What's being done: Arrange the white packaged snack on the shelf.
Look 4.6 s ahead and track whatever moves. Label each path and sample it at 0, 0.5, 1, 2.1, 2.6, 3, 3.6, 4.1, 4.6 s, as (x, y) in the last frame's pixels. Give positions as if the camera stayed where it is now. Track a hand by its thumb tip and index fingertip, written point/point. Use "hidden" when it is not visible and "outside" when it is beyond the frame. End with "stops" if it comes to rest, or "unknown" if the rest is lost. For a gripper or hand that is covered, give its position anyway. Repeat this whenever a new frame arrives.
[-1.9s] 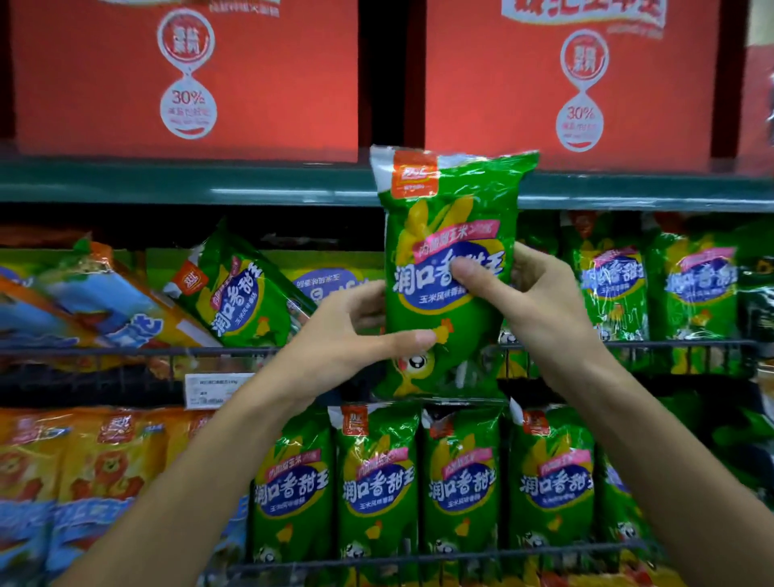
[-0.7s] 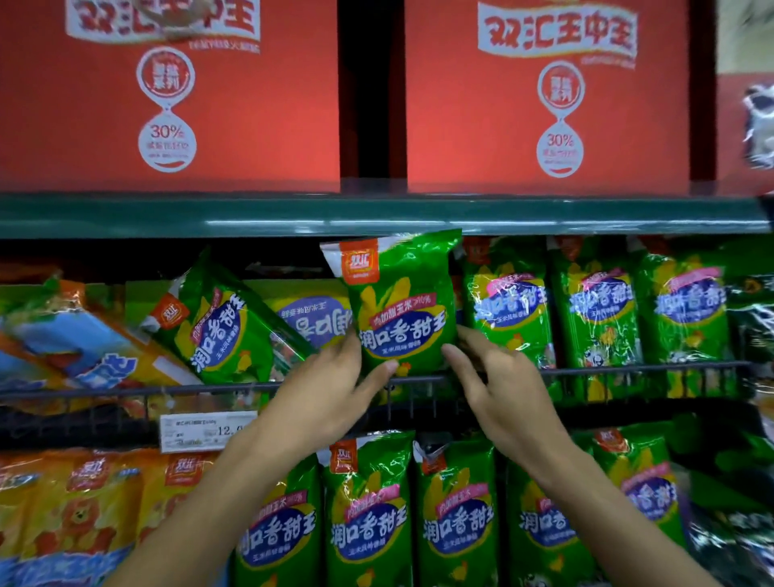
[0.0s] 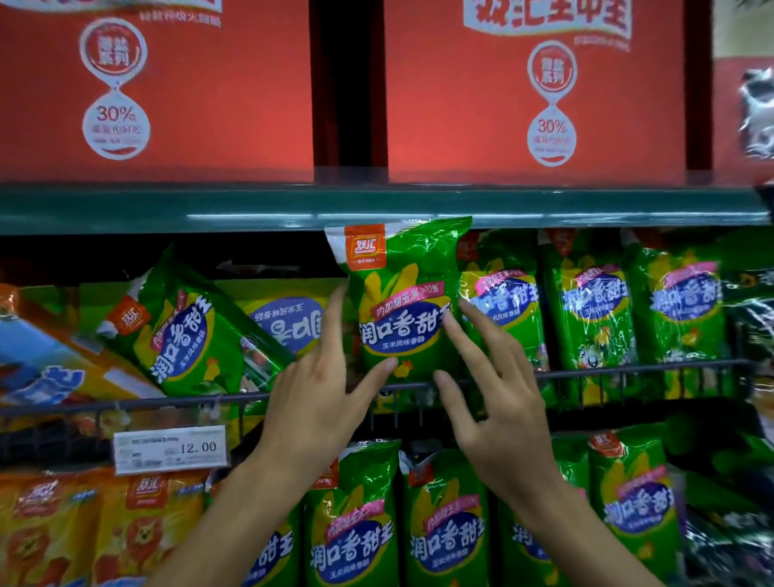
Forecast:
left hand: (396, 358)/(340, 279) (384, 317)/(358, 284) (411, 361)/(411, 295) (417, 314)/(376, 257) (396, 302)/(336, 264) (417, 328)/(414, 259) (439, 345)/(426, 276) (414, 360)/(385, 284) (410, 343)/(358, 279)
right hand: (439, 368)/(455, 310) (422, 343)/(442, 289) (442, 374)/(463, 319) (440, 362)/(448, 313) (432, 359)/(436, 309) (429, 363)/(435, 308) (437, 366)/(444, 317) (434, 372)/(443, 327) (419, 368)/(444, 331)

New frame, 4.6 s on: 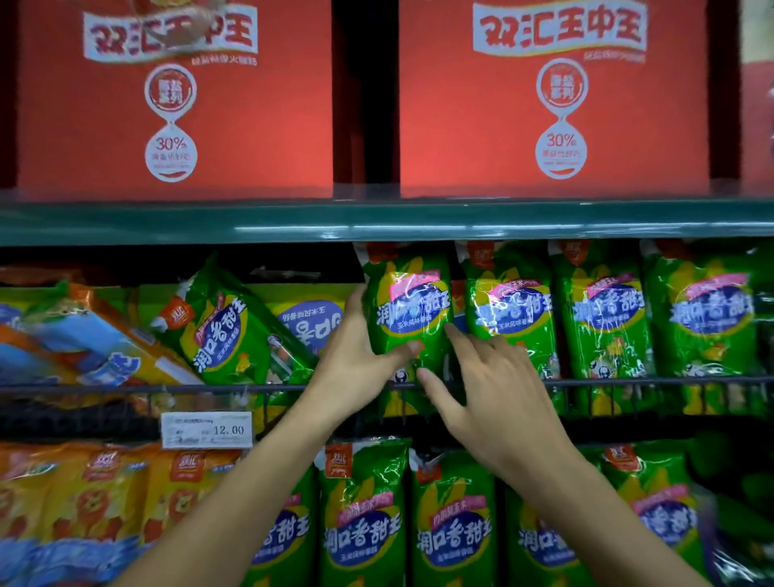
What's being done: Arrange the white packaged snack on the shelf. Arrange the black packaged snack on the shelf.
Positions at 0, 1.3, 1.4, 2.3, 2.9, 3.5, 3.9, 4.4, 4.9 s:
green corn sausage pack: (227, 335) (227, 335) (227, 335) (251, 320) (305, 320) (316, 325) (310, 327) (312, 325) (318, 330)
left hand: (420, 346)/(374, 285) (313, 392)/(314, 348) (254, 405)/(258, 363) (173, 423)/(200, 375) (286, 351)/(279, 320) (298, 352)/(268, 350) (282, 360)/(277, 295) (291, 379)/(311, 331) (115, 411)/(141, 378)
right hand: (424, 370)/(454, 336) (399, 415)/(402, 359) (354, 410)/(357, 356) (253, 342)/(298, 332) (313, 341)/(344, 331) (332, 348)/(359, 313) (339, 361)/(332, 330) (317, 375)/(330, 335) (200, 396)/(209, 349)

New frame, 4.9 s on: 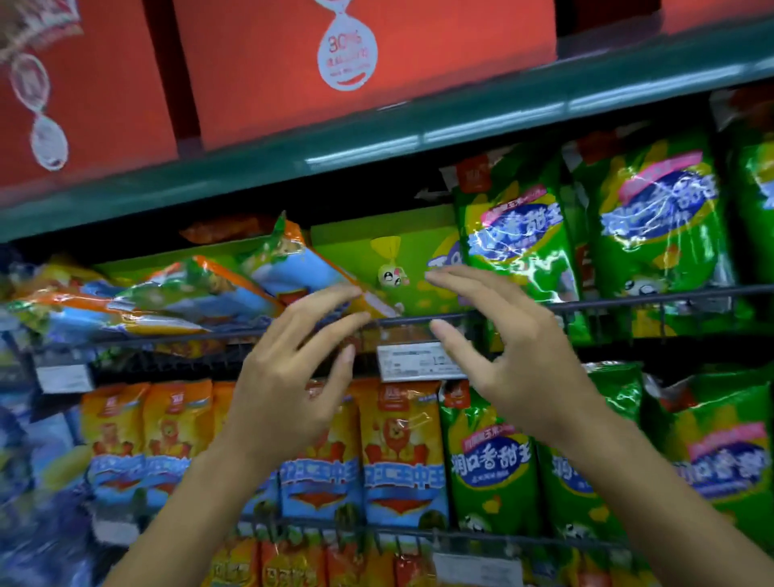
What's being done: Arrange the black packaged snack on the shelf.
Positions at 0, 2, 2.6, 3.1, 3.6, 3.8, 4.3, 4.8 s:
orange and blue lion sausage pack: (312, 276) outside outside outside (363, 504) (349, 416) (348, 161) (362, 213)
left hand: (350, 344)/(363, 311) outside/(344, 564) outside outside/(389, 581) (336, 522)/(343, 476) (335, 430)/(336, 382) (312, 246)/(296, 194) (341, 261)/(324, 211)
right hand: (438, 323)/(432, 273) outside outside outside (376, 581)/(387, 511) (364, 471)/(375, 425) (356, 241)/(365, 193) (368, 249)/(378, 228)

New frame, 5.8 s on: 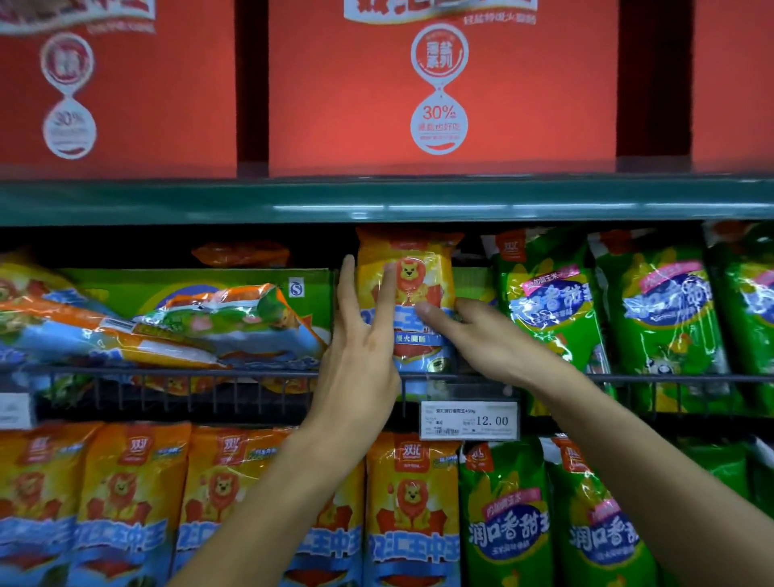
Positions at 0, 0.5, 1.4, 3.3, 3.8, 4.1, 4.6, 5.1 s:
orange and blue lion sausage pack: (409, 309) (389, 310) (326, 301) stops
orange and blue lion sausage pack: (236, 327) (236, 327) (236, 327) outside outside (262, 507) (258, 245) (289, 258)
left hand: (376, 354)/(392, 260) (410, 372)/(401, 322) (301, 439)/(316, 394) outside/(211, 560) outside/(258, 572) outside/(250, 520) (207, 334)/(211, 290) (248, 309)/(253, 274)
right hand: (415, 302)/(445, 339) (407, 327)/(424, 325) (393, 386)/(395, 326) outside outside outside/(279, 543) (261, 326)/(286, 292) (299, 315)/(318, 282)

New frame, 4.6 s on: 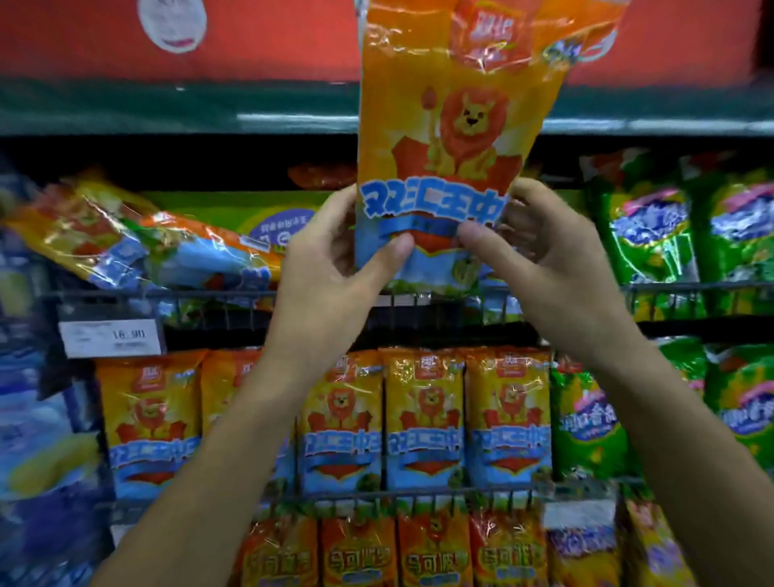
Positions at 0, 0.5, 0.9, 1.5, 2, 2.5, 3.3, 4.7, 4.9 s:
orange and blue lion sausage pack: (447, 151) (433, 175) (442, 187) (421, 230) (409, 234) (407, 229) (425, 236) stops
orange and blue lion sausage pack: (212, 257) (212, 257) (212, 257) (212, 257) (212, 257) (212, 257) (212, 257) (90, 528) (102, 560)
left hand: (408, 242)/(394, 200) (403, 225)/(396, 189) (410, 231)/(402, 205) (406, 234)/(395, 219) (404, 268)/(420, 217) (451, 260)/(445, 193) (204, 351)/(212, 309) (74, 573)/(115, 474) (106, 572)/(134, 496)
right hand: (465, 232)/(467, 202) (449, 230)/(452, 200) (452, 242)/(458, 198) (455, 239)/(483, 169) (441, 253)/(461, 203) (448, 258)/(447, 211) (336, 313)/(333, 256) (133, 533)/(150, 462) (133, 558)/(144, 488)

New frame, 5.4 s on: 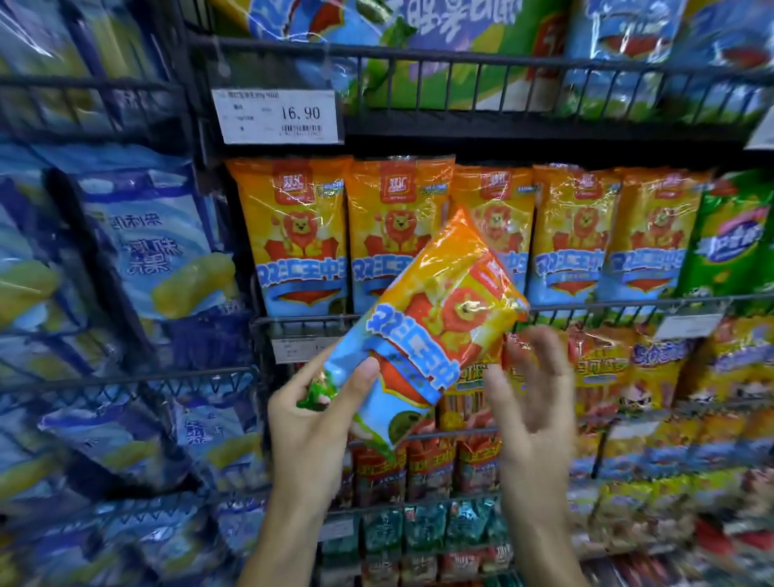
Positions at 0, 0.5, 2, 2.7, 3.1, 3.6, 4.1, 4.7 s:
orange and blue lion sausage pack: (417, 333) (434, 375) outside outside outside outside outside outside
left hand: (372, 369)/(348, 337) (398, 410)/(385, 379) outside outside outside (468, 8)/outside outside outside
right hand: (490, 364)/(539, 322) (447, 386)/(455, 394) outside (565, 2)/outside outside (541, 16)/outside (552, 12)/outside (544, 39)/outside

